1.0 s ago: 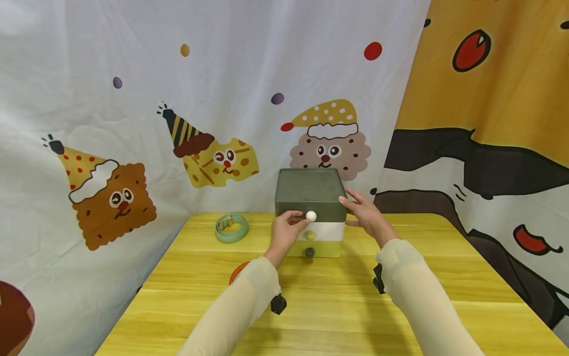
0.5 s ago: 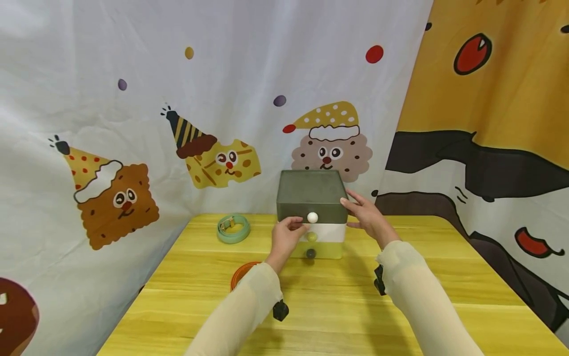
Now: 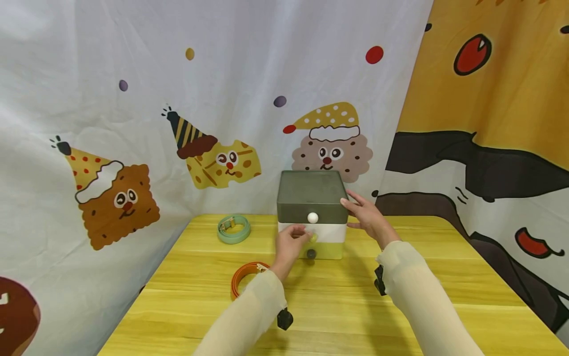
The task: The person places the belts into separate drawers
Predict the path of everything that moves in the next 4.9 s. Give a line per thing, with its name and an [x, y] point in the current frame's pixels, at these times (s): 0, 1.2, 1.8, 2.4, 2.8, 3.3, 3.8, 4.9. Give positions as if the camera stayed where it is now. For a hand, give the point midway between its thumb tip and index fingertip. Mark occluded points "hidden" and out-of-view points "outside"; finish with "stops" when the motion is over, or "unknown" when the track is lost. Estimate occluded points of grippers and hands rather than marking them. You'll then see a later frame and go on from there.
left hand: [311, 232] [315, 237] [315, 237] [314, 238] [314, 240] [314, 244] [315, 248] [317, 257]

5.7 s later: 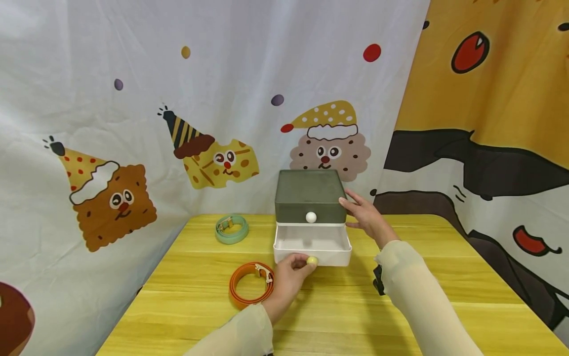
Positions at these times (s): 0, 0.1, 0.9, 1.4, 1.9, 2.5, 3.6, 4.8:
left hand: [315, 264] [315, 265] [316, 269] [315, 269] [302, 267] [276, 258] [238, 264] [236, 286]

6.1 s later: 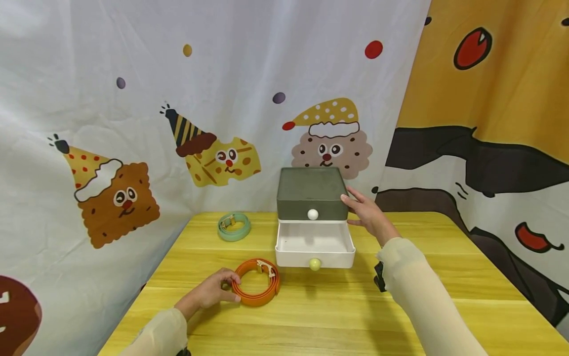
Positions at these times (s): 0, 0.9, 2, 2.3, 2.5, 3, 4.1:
coiled orange belt: [255, 282] [254, 277] [242, 255] [239, 246] [239, 242] [245, 232] [275, 231]
left hand: [241, 293] [240, 289] [229, 268] [226, 261] [225, 256] [230, 245] [259, 242]

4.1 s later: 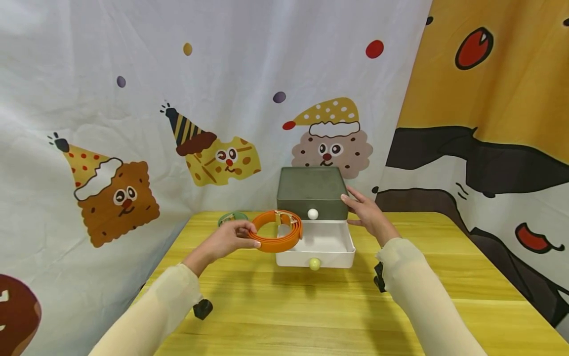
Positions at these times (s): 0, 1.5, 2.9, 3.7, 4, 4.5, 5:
coiled orange belt: [275, 230] [306, 239] [314, 239] stops
left hand: [259, 241] [292, 246] [302, 245] [307, 244] [307, 243] [308, 242] [303, 233]

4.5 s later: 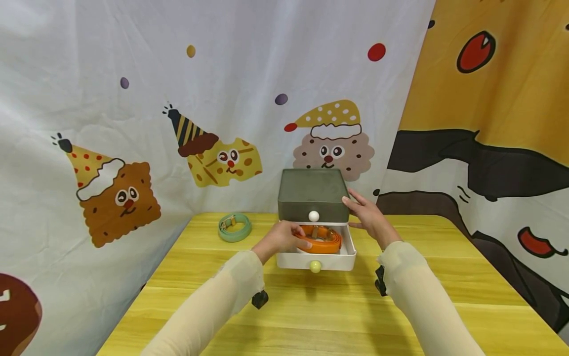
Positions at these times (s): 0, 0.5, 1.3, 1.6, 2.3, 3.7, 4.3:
left hand: [309, 244] [304, 235] [296, 228] [297, 231] [305, 246] [316, 271] [317, 271]

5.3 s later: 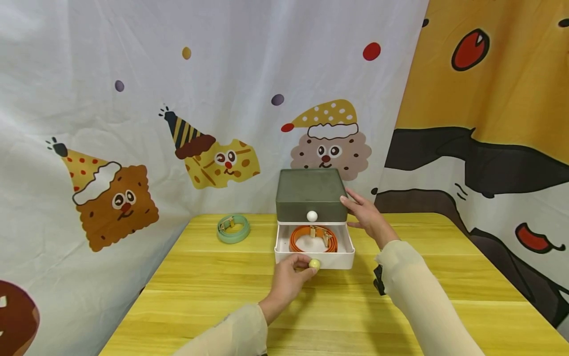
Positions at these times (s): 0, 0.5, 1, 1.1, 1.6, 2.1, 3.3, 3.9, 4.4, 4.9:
white drawer with yellow knob: [314, 247] [314, 246] [314, 243] [313, 242] [313, 240] [312, 236] [312, 232] stops
left hand: [316, 268] [316, 264] [316, 258] [316, 257] [314, 250] [314, 244] [313, 237] [312, 239] [309, 242] [310, 247]

